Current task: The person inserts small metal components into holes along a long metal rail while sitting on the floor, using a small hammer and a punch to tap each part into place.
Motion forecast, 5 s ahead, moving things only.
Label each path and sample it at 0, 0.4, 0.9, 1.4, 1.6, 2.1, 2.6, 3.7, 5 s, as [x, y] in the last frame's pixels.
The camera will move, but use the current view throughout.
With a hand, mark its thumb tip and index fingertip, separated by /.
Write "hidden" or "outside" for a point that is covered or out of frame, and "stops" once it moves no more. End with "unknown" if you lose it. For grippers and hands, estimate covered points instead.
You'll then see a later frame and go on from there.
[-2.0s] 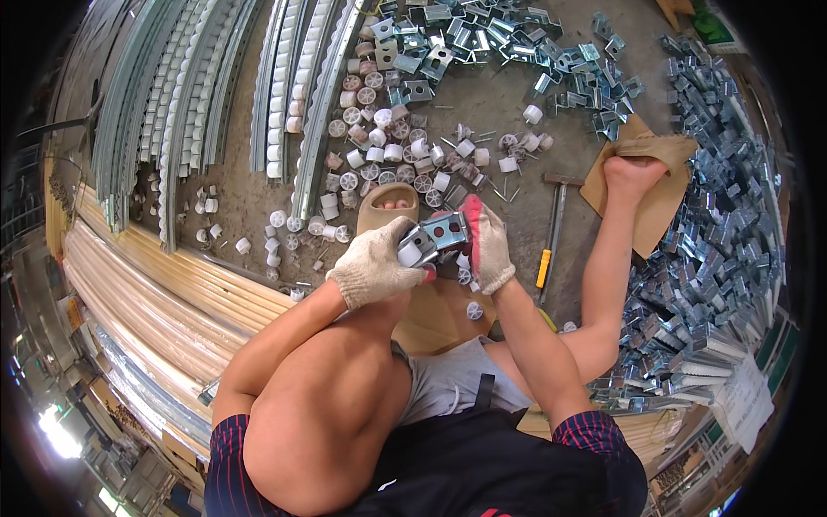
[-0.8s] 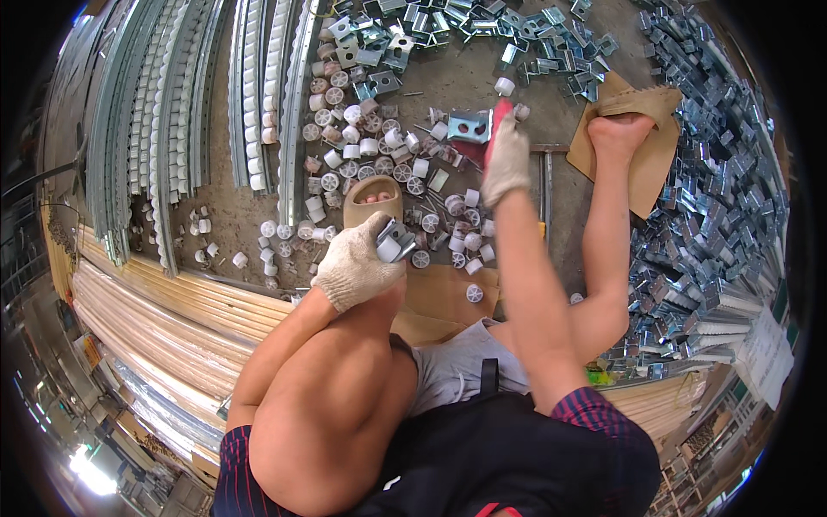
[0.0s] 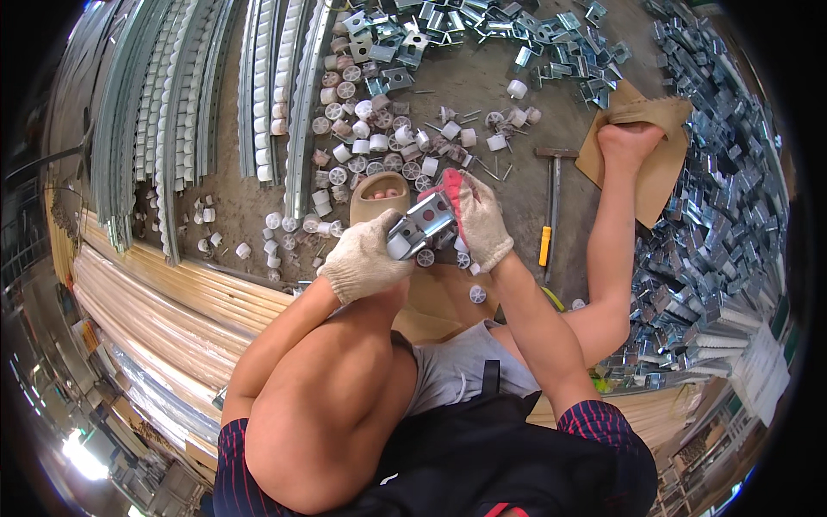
metal rail with white rollers: [401, 243] [404, 248] [403, 245] [387, 233] [387, 227] [385, 222] [389, 226] [360, 287] [320, 297]
metal end bracket with holes: [432, 215] [429, 221] [424, 222] [414, 205] [412, 201] [412, 191] [413, 200] [428, 198] hidden
small hammer: [556, 191] [556, 191] [556, 191] [555, 188] [551, 190] [567, 185] [489, 205] [490, 207] hidden
left hand: [410, 257]/[399, 232] [412, 261]/[400, 234] [415, 258]/[408, 226] [404, 249]/[395, 204] [402, 246]/[393, 204] [400, 241]/[389, 202] [397, 239]/[390, 201] [435, 227]/[405, 186] [318, 313]/[300, 294]
right hand: [448, 182]/[440, 180] [439, 182]/[430, 187] [432, 186]/[424, 186] [533, 202]/[552, 201] [540, 220]/[561, 219] [575, 216]/[581, 211] [531, 234]/[518, 204] [525, 252]/[514, 221] [468, 229]/[456, 180]

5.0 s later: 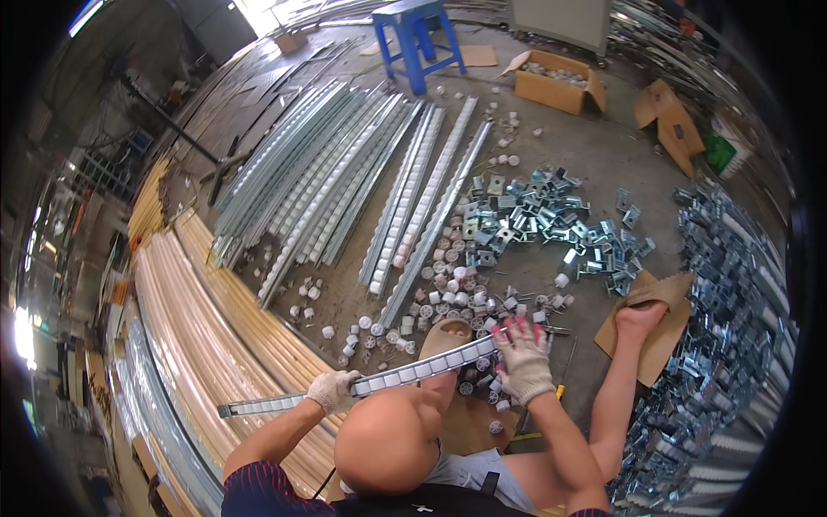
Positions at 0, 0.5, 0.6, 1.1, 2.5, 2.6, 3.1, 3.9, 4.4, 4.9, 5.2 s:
metal rail with white rollers: [381, 381] [460, 211] [520, 206] [782, 342] hidden hidden hidden hidden hidden hidden hidden
metal rail with white rollers: [368, 181] [368, 181] [368, 181] [368, 181] [368, 181] [368, 181] [371, 189] [382, 191] [378, 211] [342, 324] [322, 302]
left hand: [368, 396]/[361, 378] [466, 345]/[489, 292] [460, 411]/[507, 365] [459, 395]/[493, 372] [346, 271]/[324, 256] [350, 268]/[327, 253] [350, 263]/[333, 260] [365, 274]/[352, 267] [365, 303]/[340, 290] [329, 451]/[313, 445] [314, 453]/[300, 443]
right hand: [504, 367]/[504, 329] [501, 409]/[518, 386] [507, 407]/[524, 387] [746, 353]/[734, 353] [621, 354]/[620, 348] [613, 353]/[612, 348] [574, 348]/[576, 339] [547, 375]/[549, 366] [530, 353]/[536, 342] [360, 299]/[361, 317] [319, 303]/[320, 302]

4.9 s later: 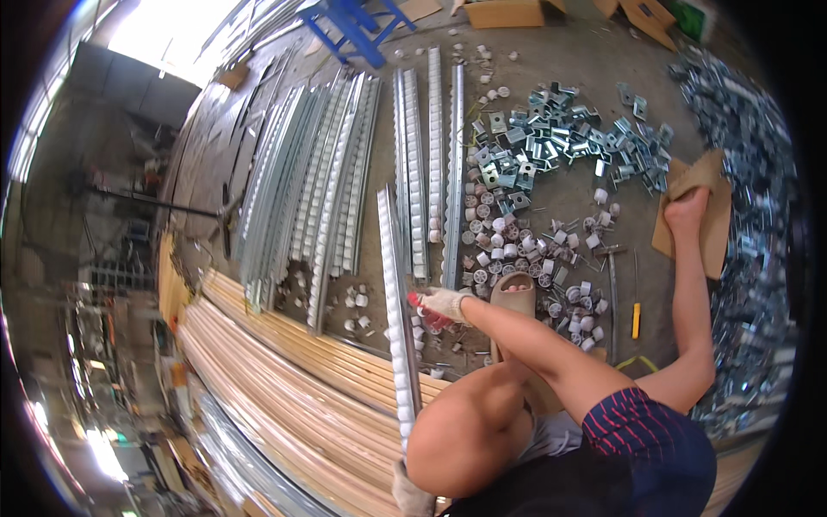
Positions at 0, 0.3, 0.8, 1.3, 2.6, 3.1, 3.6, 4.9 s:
metal rail with white rollers: [398, 330] [370, 316] [499, 321] [489, 334] [483, 357] stops
metal end bracket with holes: hidden hidden hidden hidden [569, 294] [550, 290] [556, 283] [549, 281]
left hand: [431, 455]/[414, 454] [418, 461]/[401, 457] [407, 442]/[392, 431] [533, 281]/[515, 253] [547, 306]/[529, 291] [546, 307]/[530, 293] [547, 305]/[531, 293] [546, 316]/[531, 290]
right hand: [405, 295]/[413, 311] [366, 318]/[367, 315] [506, 276]/[505, 284] [496, 323]/[497, 320] [579, 274]/[574, 272] [561, 299]/[557, 287] [569, 287]/[566, 281] [543, 255]/[546, 255]

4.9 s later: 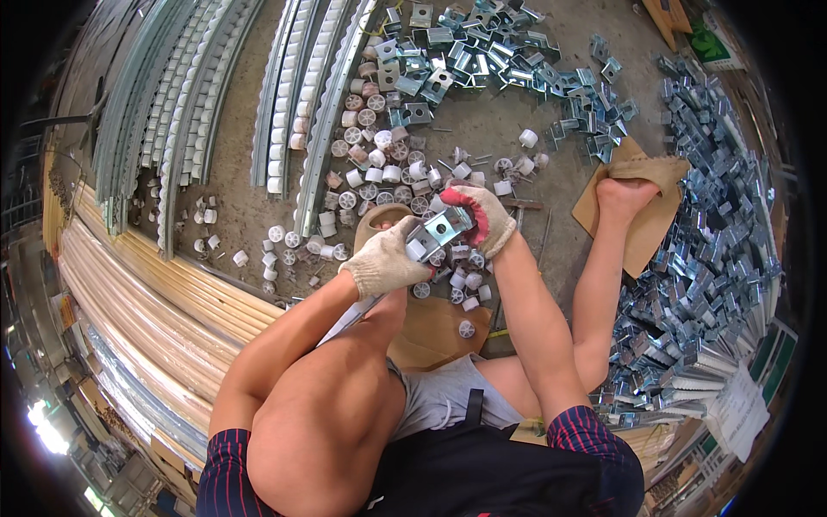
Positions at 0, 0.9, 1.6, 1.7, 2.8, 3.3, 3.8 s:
metal rail with white rollers: [346, 319] [352, 321] [349, 313] [349, 313] [346, 318] [307, 357] [364, 375]
metal end bracket with holes: [446, 226] [444, 231] [448, 211] [447, 209] [437, 217] [409, 254] [489, 248]
small hammer: [518, 222] [518, 222] [517, 233] [525, 233] [486, 236] [549, 237] [548, 241]
left hand: [434, 273]/[419, 231] [437, 275]/[425, 227] [427, 268]/[410, 217] [427, 265]/[411, 213] [435, 257]/[415, 215] [378, 421]/[371, 361] [458, 451]/[477, 398]
right hand: [444, 192]/[449, 192] [441, 198]/[439, 193] [511, 262]/[525, 257] [522, 260]/[533, 257] [512, 266]/[499, 234] [546, 267]/[558, 245] [541, 266]/[556, 251]

